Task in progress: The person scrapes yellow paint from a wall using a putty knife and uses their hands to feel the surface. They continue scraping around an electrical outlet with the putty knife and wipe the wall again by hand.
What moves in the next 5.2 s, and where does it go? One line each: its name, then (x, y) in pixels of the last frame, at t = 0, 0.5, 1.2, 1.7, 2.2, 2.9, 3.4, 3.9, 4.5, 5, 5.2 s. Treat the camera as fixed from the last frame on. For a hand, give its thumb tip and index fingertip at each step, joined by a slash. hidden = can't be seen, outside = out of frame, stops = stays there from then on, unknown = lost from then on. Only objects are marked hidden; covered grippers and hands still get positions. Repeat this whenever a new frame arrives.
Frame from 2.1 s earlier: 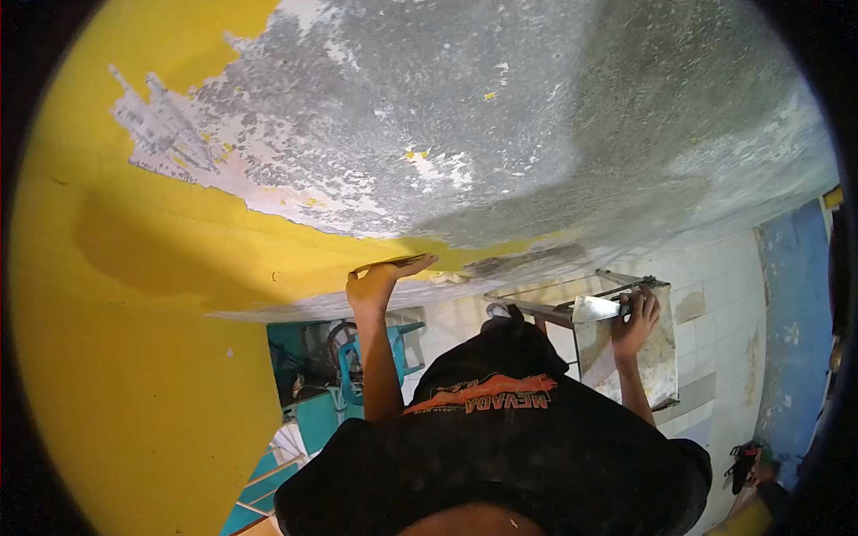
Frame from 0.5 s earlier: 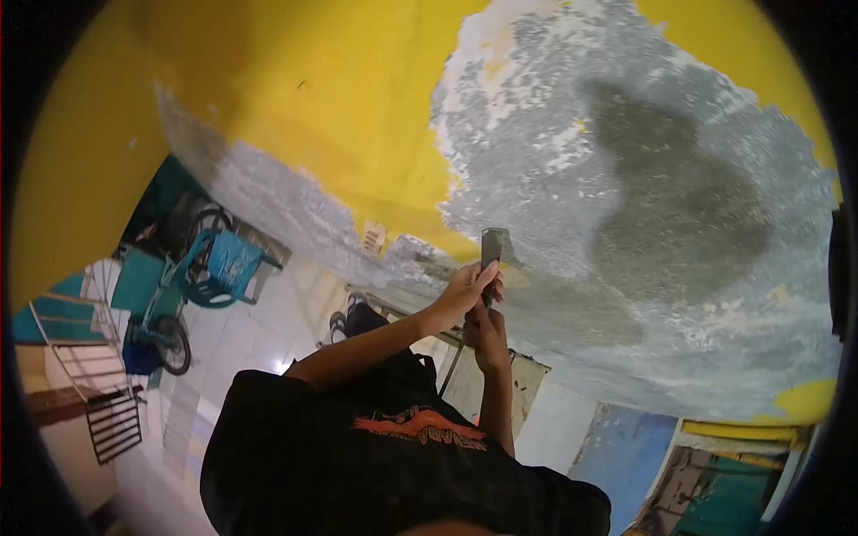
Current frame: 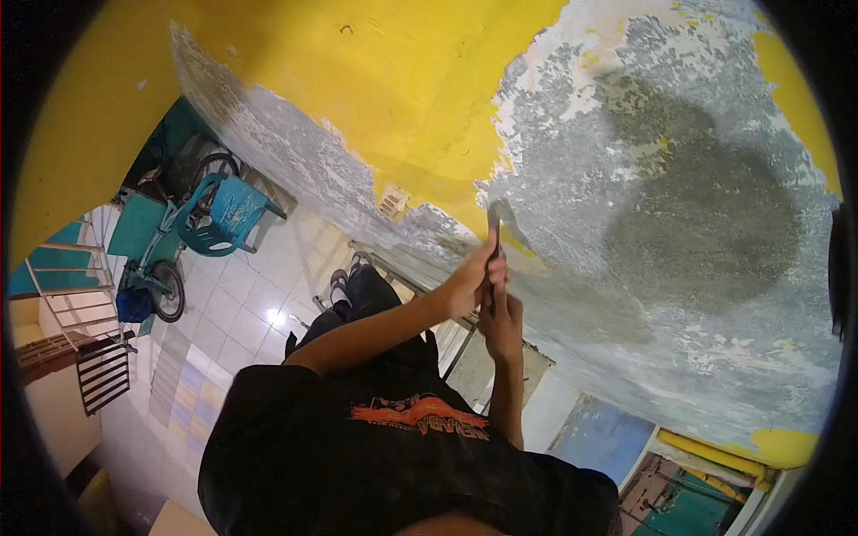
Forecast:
metal putty knife with black handle: (492, 257) (499, 234) (499, 240) (446, 206) (484, 226) (497, 255) (504, 232) (462, 186) (509, 269) (485, 241) (496, 260)
left hand: (491, 227)/(497, 254) (500, 209)/(502, 240) (496, 211)/(503, 243) (440, 172)/(451, 203) (485, 201)/(485, 226) (492, 218)/(497, 247) (502, 194)/(511, 230) (449, 155)/(464, 191) (504, 238)/(513, 265) (479, 208)/(486, 235) (490, 227)/(499, 256)
right hand: (500, 274)/(487, 291) (487, 284)/(496, 262) (507, 272)/(494, 299) (457, 231)/(447, 264) (486, 258)/(475, 285) (492, 287)/(486, 307) (515, 253)/(508, 290) (478, 220)/(464, 219) (512, 287)/(512, 316) (487, 264)/(480, 300) (495, 278)/(488, 309)

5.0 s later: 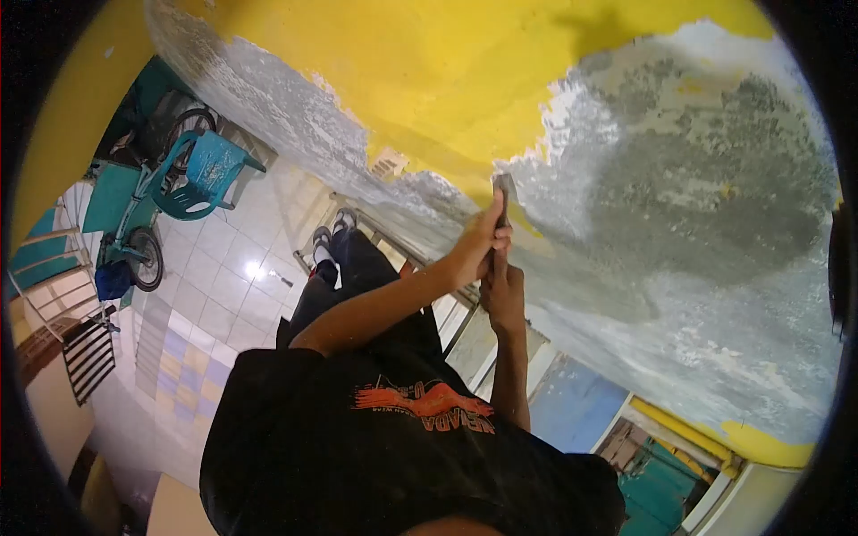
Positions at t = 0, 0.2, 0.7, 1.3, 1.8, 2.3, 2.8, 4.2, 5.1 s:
metal putty knife with black handle: (500, 226) (511, 248) (499, 220) (499, 227) (512, 269) (506, 242) (517, 254) (512, 273) (480, 243)
left hand: (498, 191)/(502, 220) (508, 213)/(513, 243) (495, 183)/(501, 218) (498, 182)/(500, 213) (514, 245)/(521, 271) (500, 214)/(511, 244) (512, 220)/(523, 253) (527, 266)/(523, 274) (493, 249)/(478, 255)
right hand: (500, 250)/(489, 287) (509, 268)/(497, 297) (498, 242)/(490, 276) (507, 246)/(497, 281) (515, 288)/(505, 318) (507, 270)/(505, 292) (520, 270)/(513, 290) (504, 291)/(485, 290) (447, 255)/(448, 246)

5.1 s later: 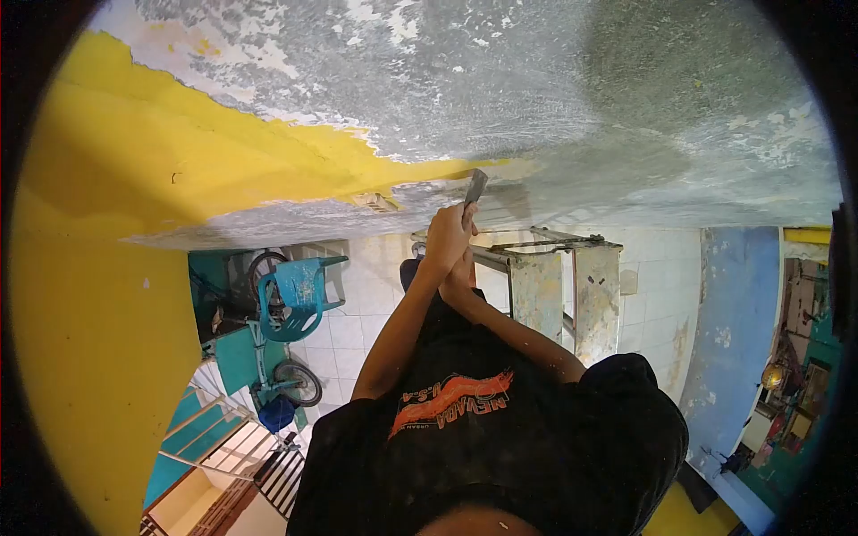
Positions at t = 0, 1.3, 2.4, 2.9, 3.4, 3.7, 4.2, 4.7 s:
metal putty knife with black handle: (466, 210) (460, 194) (444, 204) (437, 199) (449, 203) (444, 205) (439, 205) (431, 209)
left hand: (476, 208)/(473, 222) (431, 178)/(460, 190) (432, 181)/(449, 193) (427, 183)/(450, 188) (453, 187)/(455, 190) (422, 179)/(448, 187) (411, 175)/(441, 181) (407, 180)/(429, 192)
right hand: (447, 242)/(447, 233) (480, 216)/(498, 233) (454, 228)/(468, 231) (443, 223)/(459, 225) (468, 236)/(463, 226) (459, 235)/(463, 231) (454, 236)/(443, 219) (444, 239)/(449, 240)

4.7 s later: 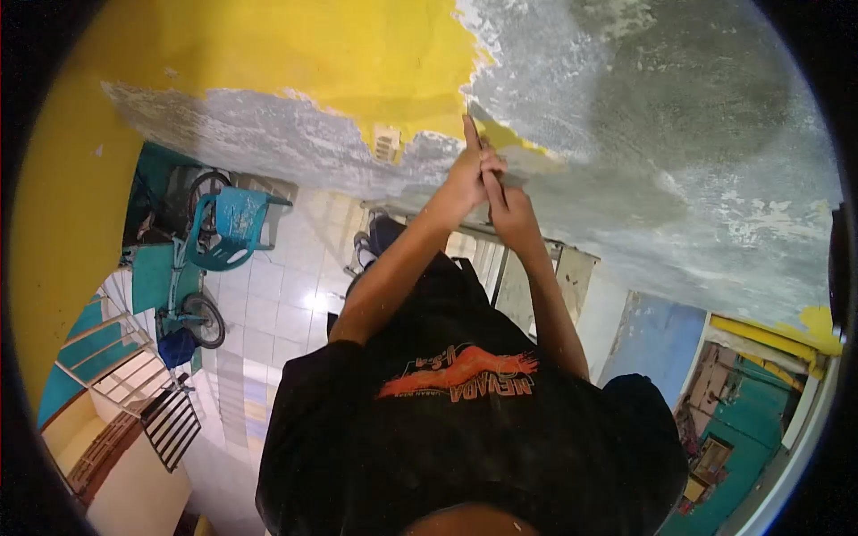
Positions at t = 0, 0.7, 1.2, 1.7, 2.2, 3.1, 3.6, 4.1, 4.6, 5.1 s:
metal putty knife with black handle: (484, 158) (489, 153) (499, 159) (488, 146) (487, 155) (489, 169) (491, 159) (488, 146) (496, 151) (508, 166)
left hand: (472, 124)/(485, 144) (502, 140)/(504, 146) (507, 144)/(508, 146) (498, 135)/(499, 137) (491, 139)/(492, 143) (478, 143)/(495, 158) (480, 133)/(497, 148) (475, 120)/(491, 134) (486, 123)/(501, 147) (494, 130)/(510, 158)
right hand: (492, 186)/(487, 192) (501, 179)/(503, 201) (508, 185)/(508, 204) (500, 178)/(500, 201) (495, 188)/(495, 203) (498, 197)/(500, 229) (503, 179)/(503, 214) (503, 164)/(507, 199) (508, 178)/(507, 215) (518, 188)/(515, 223)

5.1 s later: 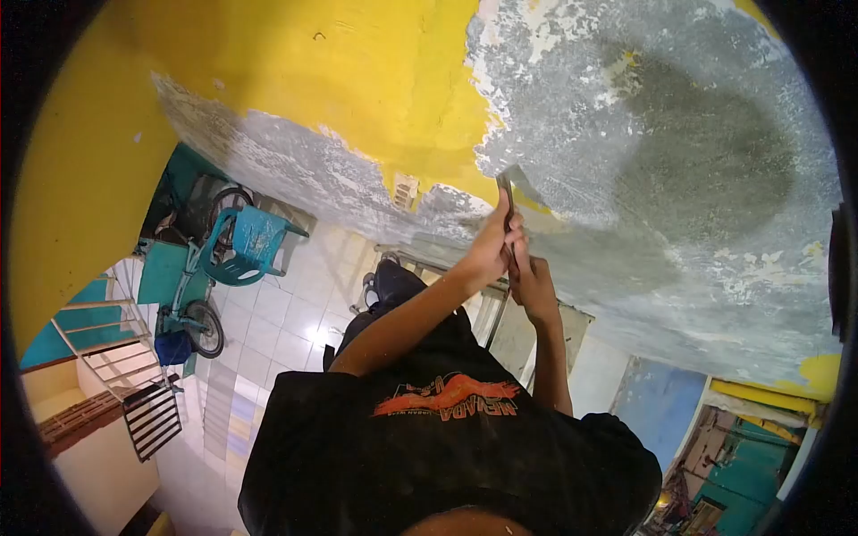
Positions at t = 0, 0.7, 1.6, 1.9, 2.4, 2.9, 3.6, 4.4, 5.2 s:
metal putty knife with black handle: (509, 222) (511, 232) (488, 197) (489, 197) (488, 210) (593, 364) (606, 358) (602, 343) (602, 341)
left hand: (499, 188)/(512, 215) (498, 201)/(509, 221) (480, 176)/(494, 191) (481, 180)/(495, 196) (476, 177)/(487, 198) (473, 191)/(495, 154) (473, 162)/(499, 152) (455, 151)/(475, 133) (454, 144)/(459, 111)
right hand: (517, 243)/(512, 276) (518, 241)/(519, 275) (499, 221)/(503, 257) (501, 223)/(504, 259) (493, 234)/(493, 264) (608, 345)/(602, 334) (620, 339)/(605, 326) (609, 321)/(587, 329) (605, 321)/(591, 331)

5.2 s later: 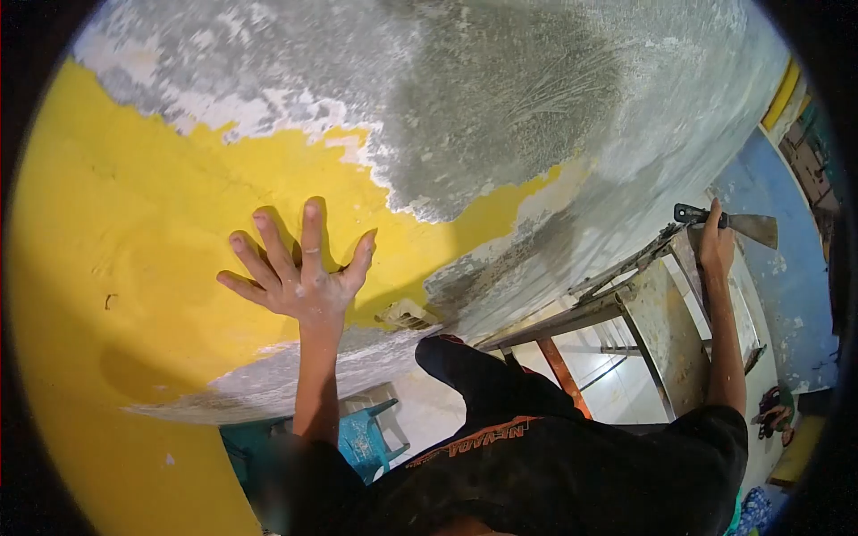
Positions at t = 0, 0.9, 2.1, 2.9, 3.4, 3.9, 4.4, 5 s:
metal putty knife with black handle: (729, 221) (729, 225) (780, 83) (475, 287) (477, 291) (479, 292) (476, 290) (469, 297)
left hand: (368, 233)/(313, 195) (295, 296)/(229, 292) (273, 297)/(214, 298) (271, 308)/(212, 311) (473, 282)/(481, 276) (472, 282)/(491, 280) (471, 275)/(486, 281) (466, 282)/(480, 291)
right hand: (715, 199)/(708, 225) (712, 205)/(708, 219) (788, 87)/(720, 51) (469, 304)/(471, 316) (474, 313)/(472, 316) (491, 305)/(486, 332) (480, 300)/(466, 311) (475, 307)/(454, 322)

